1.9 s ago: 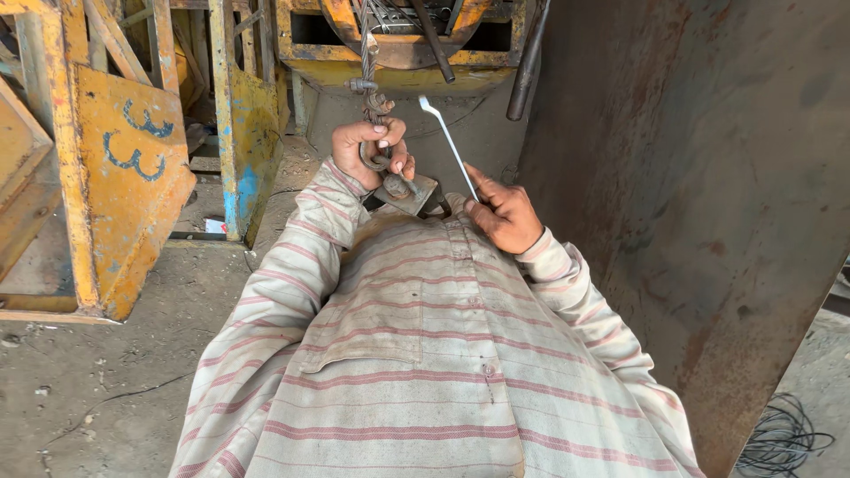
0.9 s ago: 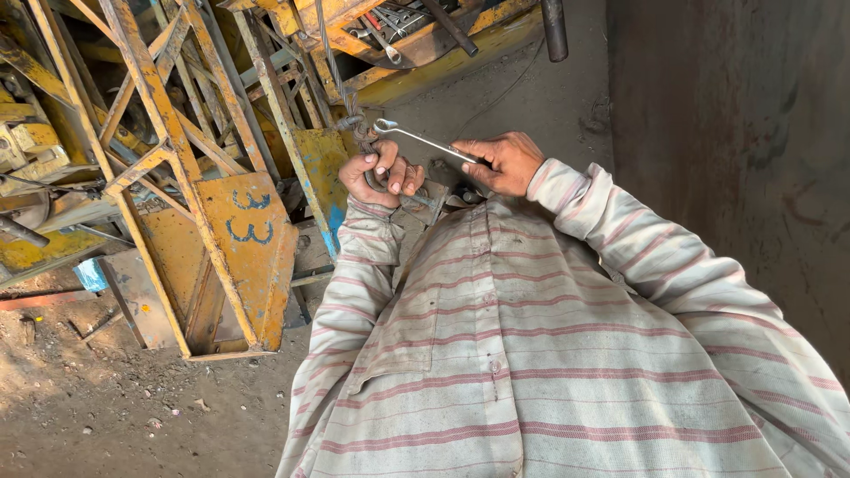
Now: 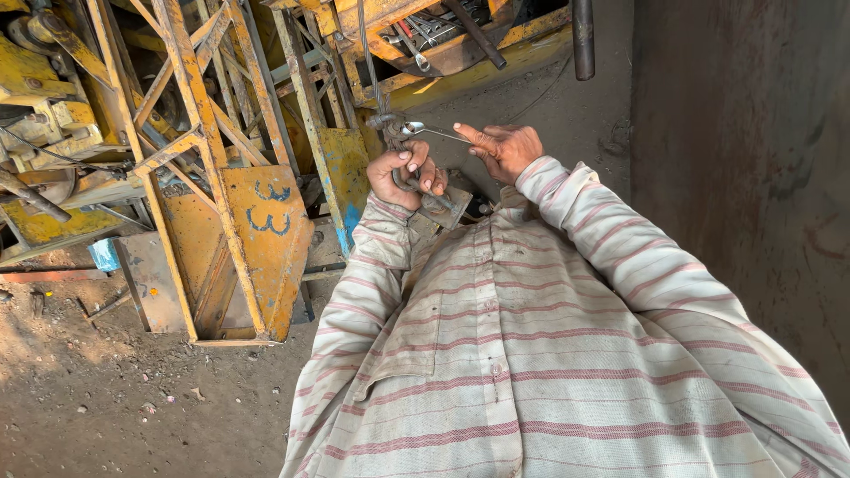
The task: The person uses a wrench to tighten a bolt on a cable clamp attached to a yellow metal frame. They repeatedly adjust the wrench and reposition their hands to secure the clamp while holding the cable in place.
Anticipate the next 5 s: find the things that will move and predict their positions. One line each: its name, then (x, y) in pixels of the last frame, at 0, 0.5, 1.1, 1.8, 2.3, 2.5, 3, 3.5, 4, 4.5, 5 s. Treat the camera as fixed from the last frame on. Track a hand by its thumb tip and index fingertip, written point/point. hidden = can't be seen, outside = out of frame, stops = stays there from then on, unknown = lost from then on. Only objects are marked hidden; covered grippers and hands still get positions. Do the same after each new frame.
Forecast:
silver ring wrench: (449, 135) (452, 144) (450, 150) (442, 158) (548, 31) (497, 102) (468, 154) (457, 146) (451, 154) (424, 158) (391, 163)
metal hook with clamped steel cable: (418, 186) (421, 188) (411, 192) (392, 202) (416, 196) (428, 181) (449, 157) (439, 146) stops
left hand: (403, 153)/(408, 169) (403, 149)/(409, 162) (396, 135)/(400, 150) (383, 165)/(395, 175) (409, 163)/(415, 146) (435, 158)/(435, 149) (458, 146)/(459, 133) (449, 138)/(437, 112) (446, 135)/(436, 110) (438, 125)/(438, 114) (434, 119)/(437, 114)
right hand: (470, 152)/(455, 125) (467, 159)/(463, 143) (472, 180)/(481, 193) (457, 176)/(479, 178) (513, 82)/(518, 100) (506, 145)/(504, 119) (491, 197)/(477, 160) (489, 194)/(470, 154) (480, 200)/(452, 154) (451, 191)/(439, 183) (417, 189)/(433, 184)

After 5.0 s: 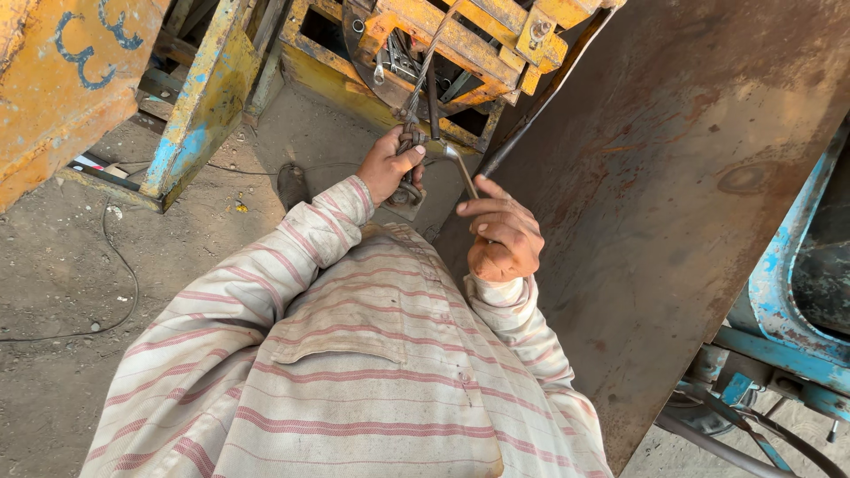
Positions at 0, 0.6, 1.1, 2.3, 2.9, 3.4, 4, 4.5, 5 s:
silver ring wrench: (469, 186) (462, 145) (452, 143) (456, 135) (456, 111) (459, 108) (462, 105) (521, 109) (501, 257)
metal hook with clamped steel cable: (408, 170) (410, 162) (413, 160) (411, 162) (412, 164) (426, 168) (409, 167) (405, 180) (389, 185)
left hand: (422, 148)/(422, 144) (424, 152)/(422, 147) (424, 152)/(421, 143) (422, 156)/(421, 140) (425, 151)/(421, 144) (441, 156)/(436, 155) (421, 159)/(422, 146) (419, 163)/(421, 148) (379, 134)/(402, 148)
right hand: (494, 230)/(485, 228) (550, 139)/(513, 140) (529, 148)/(494, 153) (548, 86)/(507, 112) (519, 23)/(513, 52) unknown

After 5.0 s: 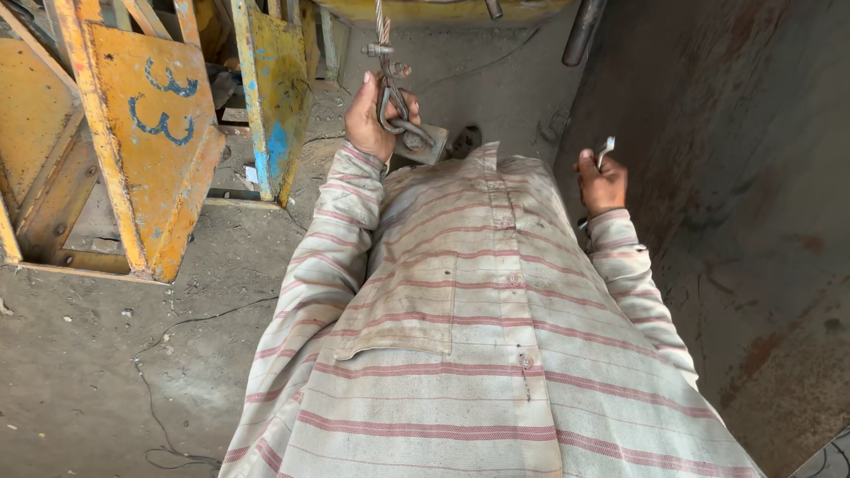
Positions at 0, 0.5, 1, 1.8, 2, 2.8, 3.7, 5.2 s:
silver ring wrench: (603, 153) (538, 163) (499, 185) (523, 170) (505, 189) (446, 174) (410, 180) (410, 150)
metal hook with clamped steel cable: (404, 126) (426, 133) (441, 131) (469, 140) (455, 131) (413, 128) (389, 130) (380, 138)
left hand: (363, 74)/(404, 73) (364, 72)/(423, 77) (399, 81)/(434, 81) (480, 137)/(465, 110) (473, 136)/(451, 114) (415, 130)/(408, 106) (400, 130)/(387, 117) (382, 127)/(382, 122)
right hand: (585, 151)/(578, 170) (520, 178)/(524, 159) (483, 195)/(489, 192) (510, 170)/(513, 175) (487, 184)/(493, 179) (420, 172)/(413, 162) (380, 162)/(382, 155) (408, 153)/(413, 150)

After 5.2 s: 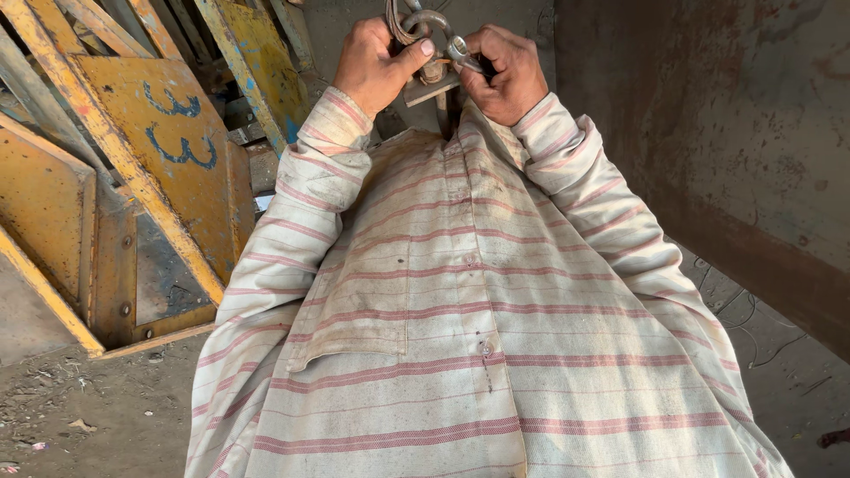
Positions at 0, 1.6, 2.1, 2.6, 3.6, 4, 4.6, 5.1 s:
metal hook with clamped steel cable: (429, 60) (373, 89) (392, 74) (385, 75) (386, 88) (369, 71) (363, 48) (371, 75)
red-handled pliers: hidden hidden hidden hidden outside outside (518, 103) (453, 137)
left hand: (428, 46)/(423, 44) (378, 84)/(368, 82) (411, 71)/(386, 73) (423, 70)/(383, 65) (414, 93)/(384, 76) (391, 81)/(366, 50) (369, 18)/(370, 29) (369, 25)/(357, 19)
right hand: (467, 63)/(472, 57) outside unknown

